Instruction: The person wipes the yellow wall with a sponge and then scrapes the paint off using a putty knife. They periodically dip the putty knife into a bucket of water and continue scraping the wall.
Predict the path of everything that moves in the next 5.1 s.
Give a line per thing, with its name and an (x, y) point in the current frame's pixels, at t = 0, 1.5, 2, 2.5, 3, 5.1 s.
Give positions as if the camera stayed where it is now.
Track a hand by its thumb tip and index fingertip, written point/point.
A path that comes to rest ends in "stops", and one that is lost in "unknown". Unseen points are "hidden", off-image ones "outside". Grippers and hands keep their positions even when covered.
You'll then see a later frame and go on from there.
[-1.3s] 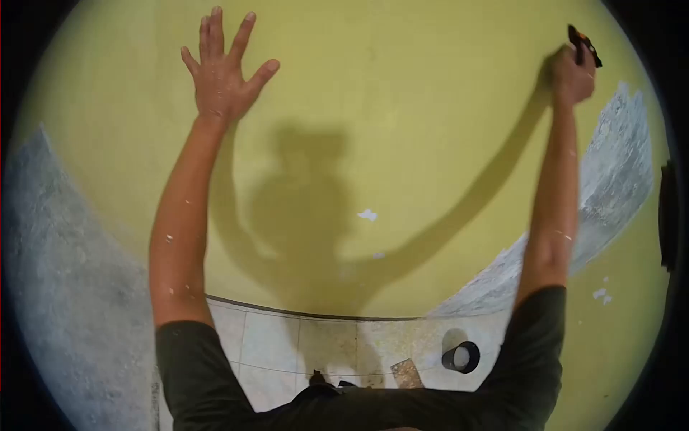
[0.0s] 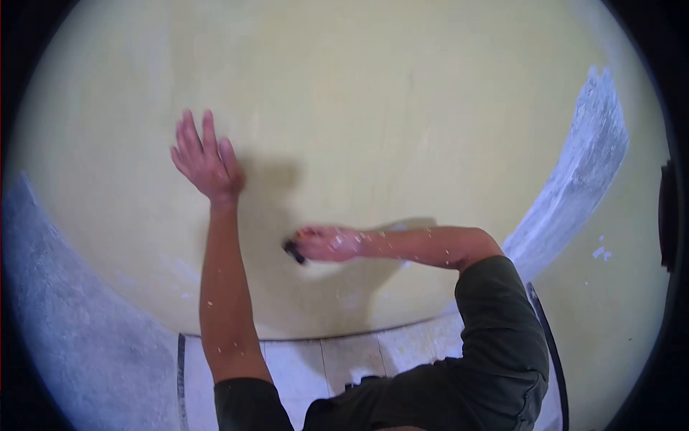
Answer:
black and orange sponge: (297, 247) (561, 165) (536, 182) outside outside hidden
left hand: (225, 137)/(213, 109) (253, 104)/(203, 96) (432, 68)/(418, 21) (428, 122)/(409, 80) (264, 231)/(237, 209) (371, 178)/(317, 166)
right hand: (311, 237)/(303, 235) (552, 163)/(563, 162) (523, 179)/(536, 174) (430, 1)/outside (508, 16)/(510, 5) outside

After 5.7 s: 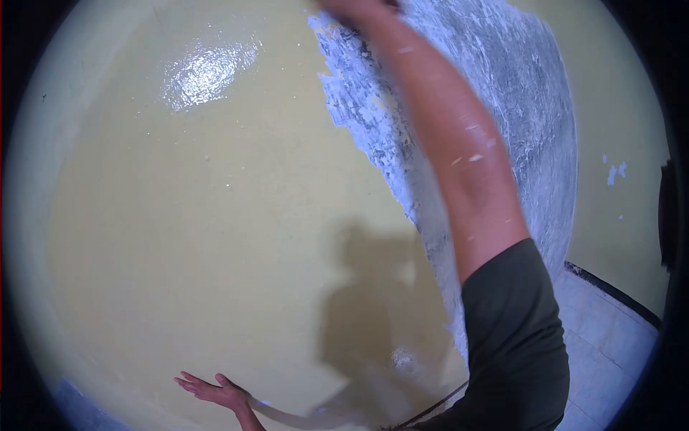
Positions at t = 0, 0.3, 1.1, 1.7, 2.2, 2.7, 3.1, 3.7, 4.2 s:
black and orange sponge: hidden (429, 154) (438, 317) (431, 381) (503, 410) (560, 422) (560, 417) (298, 240) (412, 377)
right hand: outside (411, 194)/(418, 157) unknown

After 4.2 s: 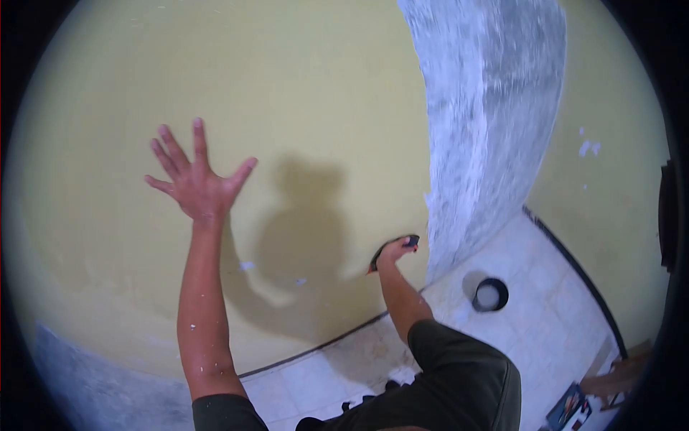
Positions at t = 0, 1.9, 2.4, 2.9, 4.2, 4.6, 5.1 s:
black and orange sponge: (394, 247) hidden hidden hidden (311, 330) (303, 330) (292, 331)
right hand: (407, 231)/(415, 230) (482, 305)/(485, 301) unknown

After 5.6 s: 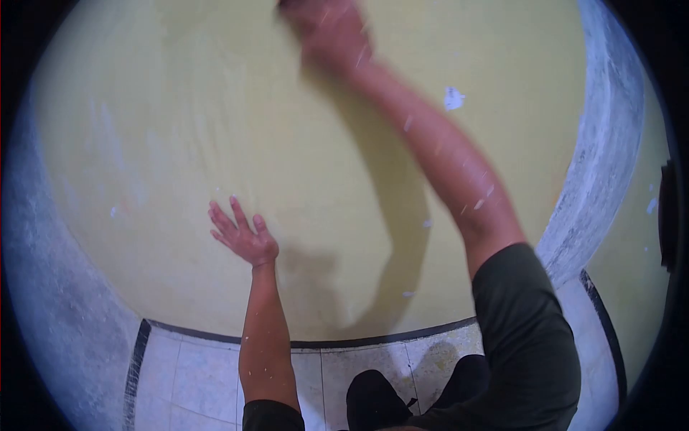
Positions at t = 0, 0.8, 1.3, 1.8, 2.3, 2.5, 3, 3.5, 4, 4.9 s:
black and orange sponge: (289, 5) (550, 61) (285, 71) (546, 199) (530, 251) (527, 215) (501, 300) (490, 312) (419, 332) (435, 279)
right hand: (301, 26)/(290, 14) (535, 52)/(541, 47) (298, 101)/(298, 95) (534, 198)/(547, 192) (522, 244)/(530, 247) (517, 224)/(526, 216) (501, 295)/(501, 298) (487, 307)/(490, 309) (430, 328)/(427, 333) (435, 292)/(430, 288)

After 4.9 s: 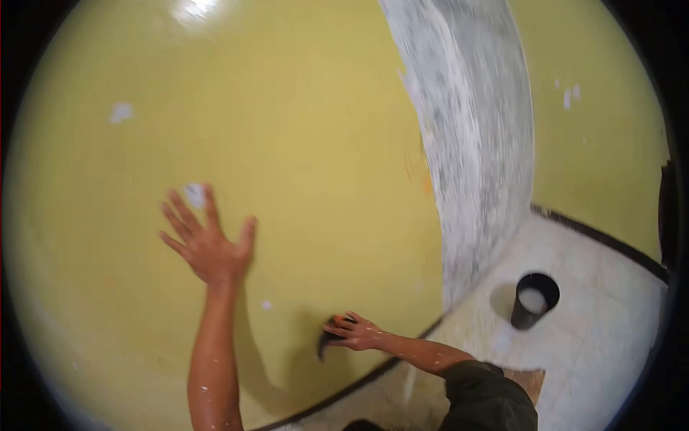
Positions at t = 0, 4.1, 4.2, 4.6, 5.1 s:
black and orange sponge: (334, 331) (322, 393) (359, 368) (273, 390) (399, 258)
left hand: (247, 217)/(206, 182) (147, 327)/(127, 316) (145, 326)/(126, 316) (154, 327)/(130, 315) (158, 333)/(132, 320)
right hand: (341, 342)/(331, 342) (328, 396)/(319, 395) (360, 370)/(356, 371) (291, 399)/(278, 397) (398, 270)/(394, 261)

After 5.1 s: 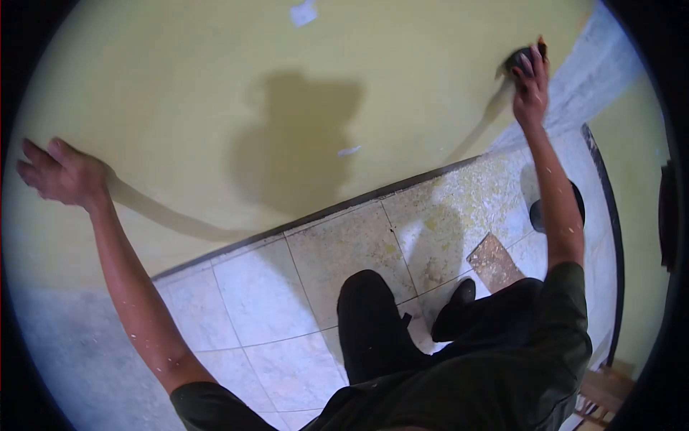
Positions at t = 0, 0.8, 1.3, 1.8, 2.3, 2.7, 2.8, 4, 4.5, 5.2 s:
black and orange sponge: (524, 60) (599, 39) (80, 38) hidden hidden hidden hidden hidden hidden hidden
right hand: (512, 73)/(517, 59) (578, 19)/(580, 24) unknown

